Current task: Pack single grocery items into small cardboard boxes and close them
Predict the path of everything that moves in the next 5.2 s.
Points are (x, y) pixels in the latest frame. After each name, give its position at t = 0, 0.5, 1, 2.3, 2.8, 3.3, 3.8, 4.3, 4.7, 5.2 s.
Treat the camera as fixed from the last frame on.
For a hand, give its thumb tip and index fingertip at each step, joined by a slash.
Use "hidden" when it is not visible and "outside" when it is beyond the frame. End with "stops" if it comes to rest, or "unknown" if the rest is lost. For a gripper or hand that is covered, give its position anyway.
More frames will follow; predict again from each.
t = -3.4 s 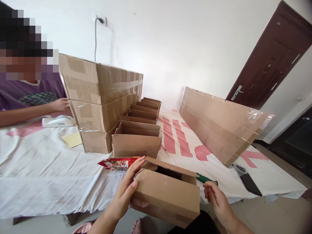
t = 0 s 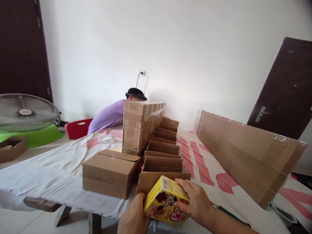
yellow snack box: (167, 201) (168, 190) (169, 184) (167, 180) (159, 182) (159, 176) (161, 172) (161, 165) stops
left hand: (140, 211)/(146, 200) (148, 199)/(151, 187) (158, 188)/(156, 179) (157, 180)/(153, 174) (158, 193)/(156, 190) (158, 183)/(156, 184) (162, 182)/(158, 177) (163, 187)/(162, 174) (167, 186)/(169, 181) (120, 178)/(99, 170)
right hand: (173, 205)/(174, 180) (171, 194)/(173, 175) (174, 189)/(176, 171) (178, 180)/(179, 173) (173, 190)/(172, 186) (176, 189)/(172, 191) (176, 192)/(173, 191) (177, 187)/(175, 194) (176, 187)/(175, 196) (174, 192)/(174, 199)

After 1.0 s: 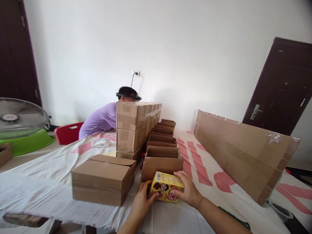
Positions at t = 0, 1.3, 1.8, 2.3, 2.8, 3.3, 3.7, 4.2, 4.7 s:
yellow snack box: (167, 187) (165, 183) (157, 186) (157, 179) (158, 175) (158, 167) stops
small cardboard box: (104, 179) (104, 179) (104, 179) (104, 179) (104, 179) (104, 179) (104, 179) (104, 179) (115, 188)
left hand: (155, 192)/(153, 182) (154, 183)/(150, 178) (155, 197)/(153, 195) (155, 187)/(154, 188) (159, 185)/(156, 180) (160, 190)/(160, 177) (164, 189)/(166, 184) (114, 184)/(91, 177) unknown
right hand: (172, 192)/(174, 174) (176, 183)/(177, 175) (171, 194)/(170, 189) (174, 191)/(170, 194) (174, 194)/(171, 194) (175, 189)/(173, 197) (174, 190)/(173, 199) (172, 195)/(173, 202) (172, 195)/(172, 203)

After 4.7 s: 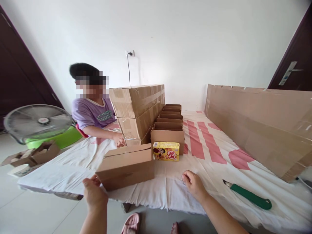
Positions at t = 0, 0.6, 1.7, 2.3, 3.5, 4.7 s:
small cardboard box: (127, 171) (141, 181) (184, 177) (188, 179) stops
green utility knife: (249, 195) (249, 195) (241, 189) (221, 159) (190, 161) (211, 163)
right hand: (183, 175)/(184, 181) (182, 175)/(183, 181) (246, 193)/(242, 186) (226, 164)/(220, 156) (193, 163)/(186, 159) (214, 166)/(208, 161)

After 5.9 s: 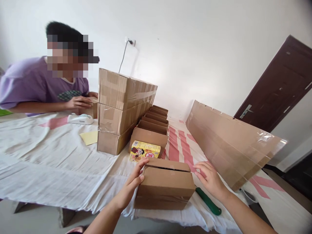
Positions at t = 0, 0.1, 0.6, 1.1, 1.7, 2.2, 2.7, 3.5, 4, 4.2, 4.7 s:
left hand: (142, 174)/(148, 161) (142, 174)/(148, 161) (142, 175)/(147, 161) (142, 174)/(148, 162) (143, 176)/(149, 161) (143, 176)/(149, 162) (143, 175)/(149, 161) (143, 175)/(149, 161) (143, 175)/(148, 161) (143, 174)/(148, 160) (150, 181)/(153, 166)
right hand: (197, 171)/(192, 169) (188, 169)/(184, 168) (174, 168)/(172, 171) (174, 169)/(172, 172) (175, 169)/(171, 170) (175, 170)/(172, 172) (175, 169)/(170, 170) (174, 168)/(171, 171) (179, 164)/(178, 162) (178, 172)/(174, 162) (176, 173)/(171, 165)

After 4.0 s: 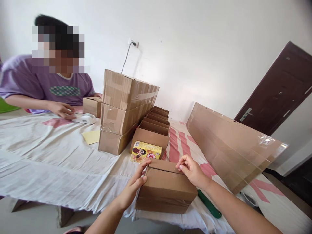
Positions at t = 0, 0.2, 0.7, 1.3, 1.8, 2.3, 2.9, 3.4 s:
left hand: (145, 175)/(150, 162) (145, 175)/(150, 161) (152, 182)/(154, 167) (154, 182)/(156, 170) (154, 181)/(156, 170) (154, 181)/(156, 170) (153, 180)/(156, 165) (151, 177)/(151, 160)
right hand: (180, 166)/(180, 164) (180, 173)/(176, 164) (178, 175)/(173, 166) (177, 176)/(173, 171) (178, 176)/(174, 172) (179, 175)/(176, 171) (194, 171)/(196, 169) (215, 224)/(212, 223)

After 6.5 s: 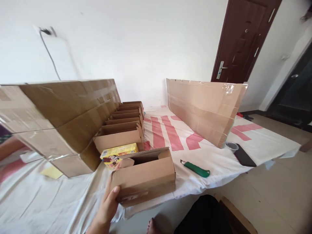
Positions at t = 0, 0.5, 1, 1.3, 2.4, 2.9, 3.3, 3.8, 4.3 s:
small cardboard box: hidden (148, 176) (147, 178) (145, 185) (159, 178) (148, 179) (118, 169) (107, 177) (107, 177)
blue and white snack bag: hidden hidden (120, 190) (120, 190) (146, 181) (127, 180) (151, 158) (154, 190) (165, 178)

